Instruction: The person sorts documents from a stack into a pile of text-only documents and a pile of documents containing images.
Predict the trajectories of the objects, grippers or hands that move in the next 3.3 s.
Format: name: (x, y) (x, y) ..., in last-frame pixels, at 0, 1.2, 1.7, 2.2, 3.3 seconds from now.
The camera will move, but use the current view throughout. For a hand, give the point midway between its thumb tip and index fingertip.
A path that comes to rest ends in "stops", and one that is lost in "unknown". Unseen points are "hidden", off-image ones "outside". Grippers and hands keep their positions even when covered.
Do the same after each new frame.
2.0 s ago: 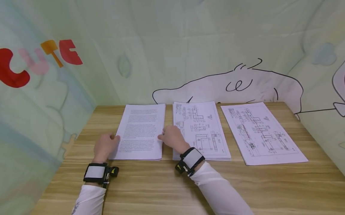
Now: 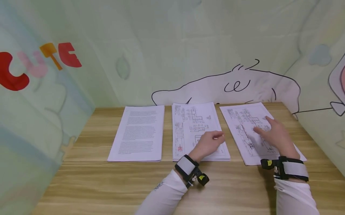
white paper with technical drawing: (260, 131) (252, 132) (247, 130) (243, 116) (199, 119)
left hand: (228, 135) (243, 141) unknown
right hand: (264, 122) (275, 130) (272, 127) (262, 120) (220, 125)

